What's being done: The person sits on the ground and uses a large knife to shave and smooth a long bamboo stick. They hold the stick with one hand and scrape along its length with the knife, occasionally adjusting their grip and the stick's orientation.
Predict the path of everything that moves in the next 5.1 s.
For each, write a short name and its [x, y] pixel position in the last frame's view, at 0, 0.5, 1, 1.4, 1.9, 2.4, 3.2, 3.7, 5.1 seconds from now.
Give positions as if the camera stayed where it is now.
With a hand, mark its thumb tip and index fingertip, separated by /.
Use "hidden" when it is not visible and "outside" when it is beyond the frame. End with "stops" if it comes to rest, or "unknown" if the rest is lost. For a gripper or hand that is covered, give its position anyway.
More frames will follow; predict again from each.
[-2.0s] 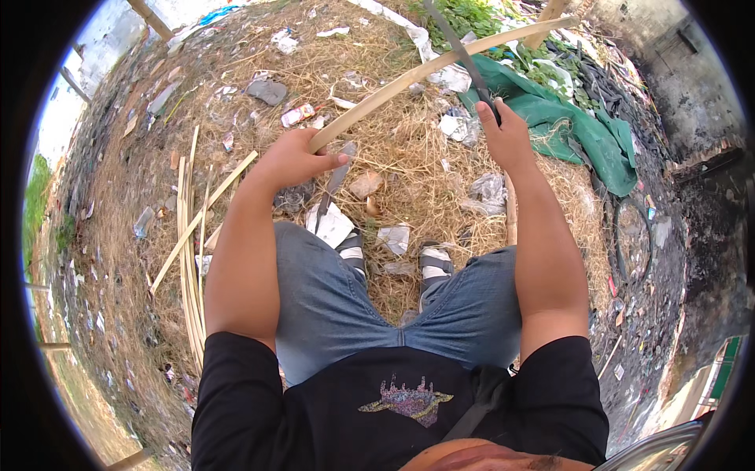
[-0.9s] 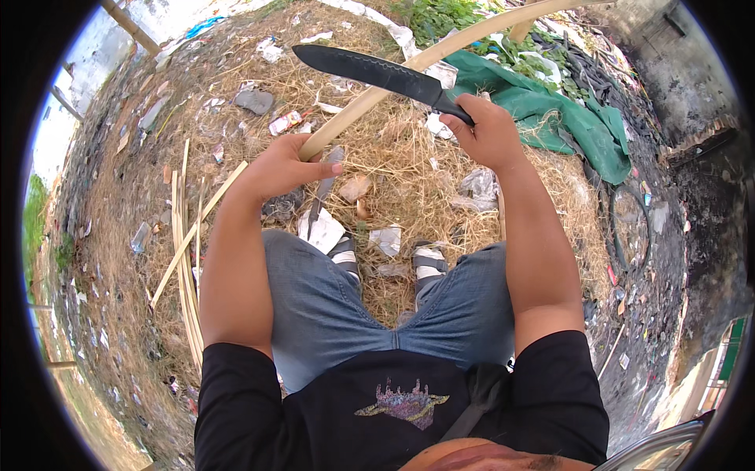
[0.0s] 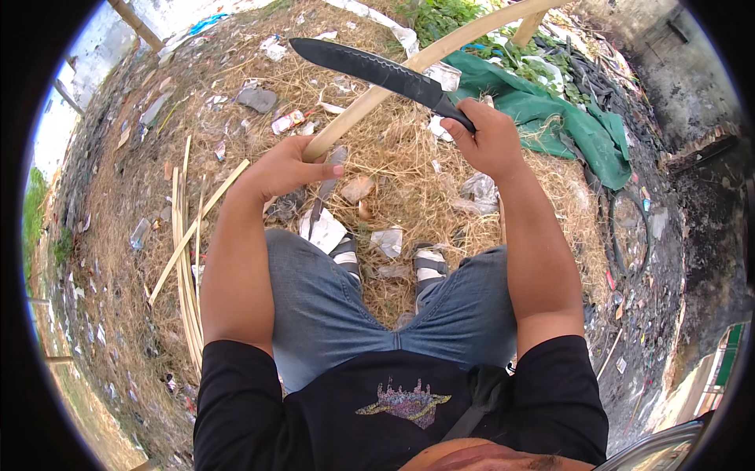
long bamboo strip: [431, 53] [430, 50] [426, 62] [405, 71] [397, 79] [389, 73] [381, 81] [382, 87] [385, 95]
large black-handled knife: [385, 74] [378, 73] [432, 44] [443, 47] [412, 69] [461, 50] [447, 48] [415, 59] [407, 72]
left hand: [343, 170]/[321, 167] [337, 170]/[316, 164] [335, 165]/[322, 145] [328, 145]/[310, 143] [328, 132]/[305, 134] [326, 128]/[301, 133] [328, 133]/[307, 133] [333, 134]/[309, 139] [342, 134]/[319, 132]
right hand: [442, 123]/[459, 121] [442, 122]/[459, 118] [465, 105]/[480, 108] [467, 105]/[480, 113] [449, 117]/[465, 124] [472, 99]/[482, 113] [461, 96]/[474, 114] [445, 112]/[461, 122] [440, 117]/[459, 126]

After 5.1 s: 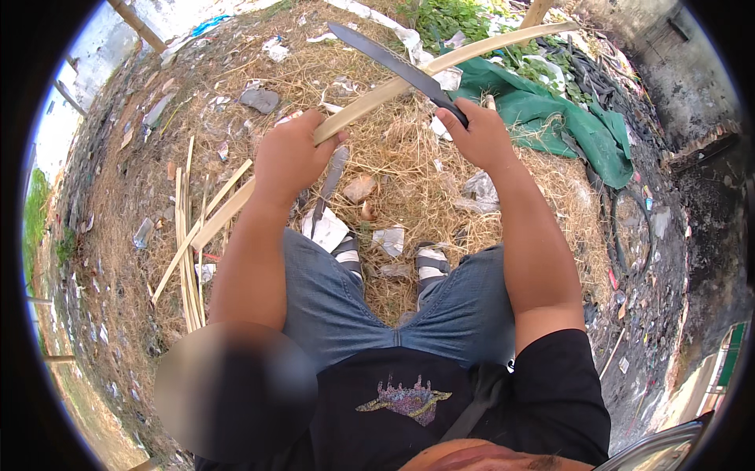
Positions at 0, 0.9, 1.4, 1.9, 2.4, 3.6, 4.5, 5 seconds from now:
long bamboo strip: [382, 93] [388, 83] [384, 101] [390, 128] [397, 104] [251, 106] [260, 108] [261, 108]
large black-handled knife: [403, 69] [367, 91] [465, 58] [462, 66] [514, 79] [408, 74] [351, 108] [357, 112]
left hand: [340, 132]/[317, 130] [339, 130]/[315, 131] [353, 134]/[331, 132] [375, 149]/[354, 136] [277, 78]/[219, 60] [57, 134]/[84, 106] [75, 127]/[105, 102] [64, 141]/[85, 131]
right hand: [437, 114]/[456, 123] [419, 127]/[442, 130] [446, 97]/[447, 107] [452, 95]/[440, 107] [495, 92]/[481, 104] [427, 121]/[431, 139] [373, 149]/[367, 171] [390, 137]/[405, 167]

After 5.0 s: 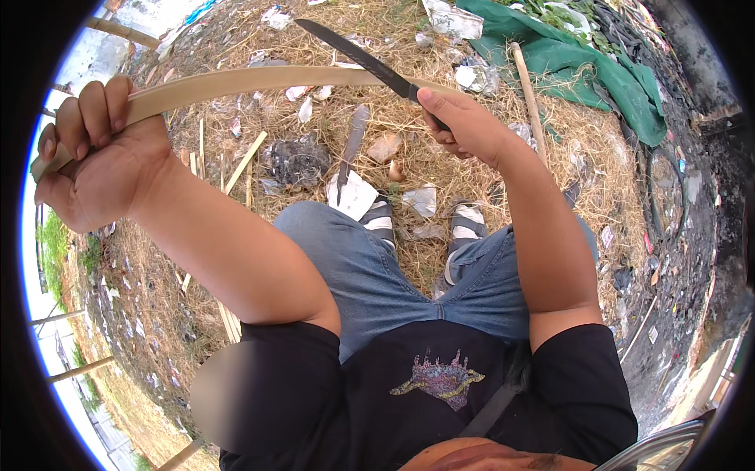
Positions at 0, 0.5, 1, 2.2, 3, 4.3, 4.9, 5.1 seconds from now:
long bamboo strip: [260, 78] [267, 74] [268, 74] [272, 86] [280, 82] stops
large black-handled knife: [377, 68] [410, 71] [400, 72] [361, 84] [342, 85] [390, 89] [400, 93] [373, 86]
left hand: [45, 177]/[62, 159] [46, 173]/[58, 161] [52, 159]/[64, 143] [74, 155]/[78, 135] [73, 110]/[90, 119] [58, 204]/[86, 132] [60, 190]/[83, 131] [65, 183]/[83, 131]
right hand: [420, 94]/[438, 126] [428, 95]/[436, 127] [411, 107]/[407, 128] [390, 127]/[390, 145] [382, 131]/[386, 146] [392, 130]/[391, 147] [405, 126]/[396, 144] [393, 130]/[388, 144]

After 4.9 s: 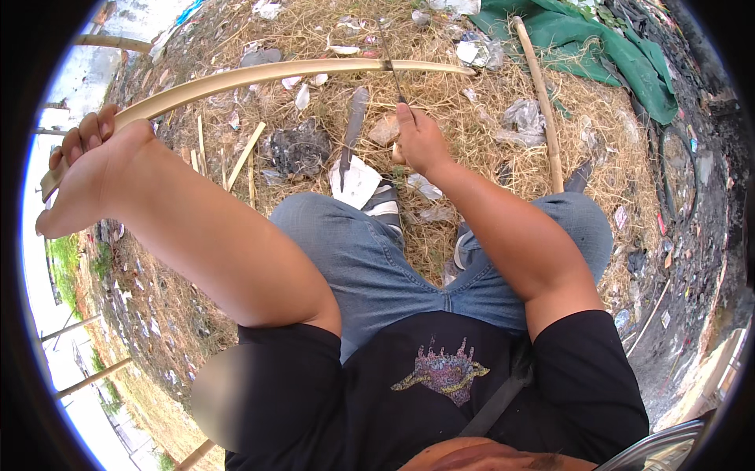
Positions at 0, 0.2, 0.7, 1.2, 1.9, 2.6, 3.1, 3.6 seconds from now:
long bamboo strip: [254, 74] [257, 76] [259, 72] [256, 75] [255, 74] [258, 72] [243, 91] [231, 107]
large black-handled knife: [393, 73] [364, 68] [409, 73] [357, 68] [391, 73] [418, 77] [367, 64] [352, 83]
left hand: [53, 221]/[65, 162] [56, 213]/[65, 162] [61, 185]/[65, 162] [41, 206]/[56, 161] [41, 231]/[63, 159] unknown
right hand: [401, 107]/[394, 126] [387, 112]/[385, 127] [408, 106]/[403, 125] [377, 107]/[370, 128] [397, 99]/[387, 125] [420, 102]/[413, 127] [378, 116]/[374, 135] [368, 122]/[367, 143]

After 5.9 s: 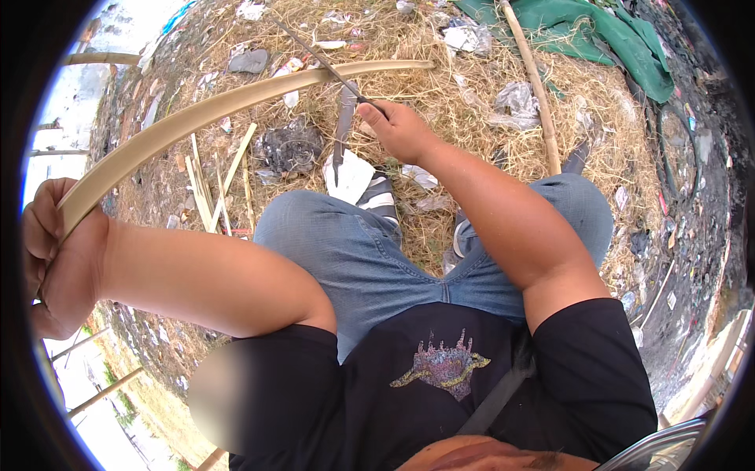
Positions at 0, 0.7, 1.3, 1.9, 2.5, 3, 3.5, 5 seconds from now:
long bamboo strip: [210, 110] [103, 172] [161, 43] hidden outside outside [147, 107] [212, 69]
large black-handled knife: [333, 72] [332, 8] outside hidden hidden hidden [447, 29] [353, 80]
right hand: [371, 106]/[376, 124] [323, 85]/[340, 79] [175, 36]/[208, 11] unknown

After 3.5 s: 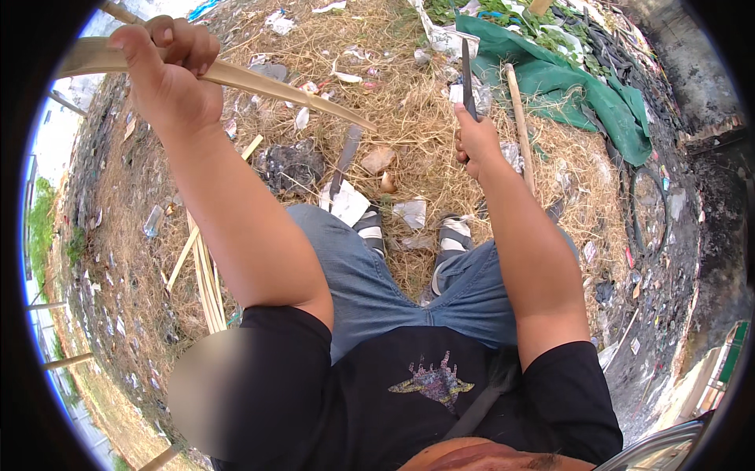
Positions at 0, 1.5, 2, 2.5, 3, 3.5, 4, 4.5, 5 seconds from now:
long bamboo strip: [230, 74] [279, 68] [274, 71] [279, 67] [279, 76] [267, 80] [272, 64] [228, 52] [225, 43]
large black-handled knife: [467, 88] [378, 116] [355, 105] [392, 119] [362, 125] [332, 108] [356, 110] [359, 114] [385, 125]
left hand: [93, 59]/[164, 43] [119, 62]/[206, 33] [117, 71]/[195, 39] [112, 65]/[197, 33] [116, 66]/[194, 34] [111, 89]/[184, 49] [111, 74]/[194, 44] [127, 69]/[210, 47] [132, 58]/[216, 43]
right hand: [460, 105]/[462, 122] [384, 143]/[387, 159] [365, 140]/[368, 153] [390, 140]/[391, 155] [369, 147]/[374, 162] [353, 151]/[360, 162] [359, 147]/[365, 156] [367, 147]/[372, 155] [388, 146]/[391, 159]

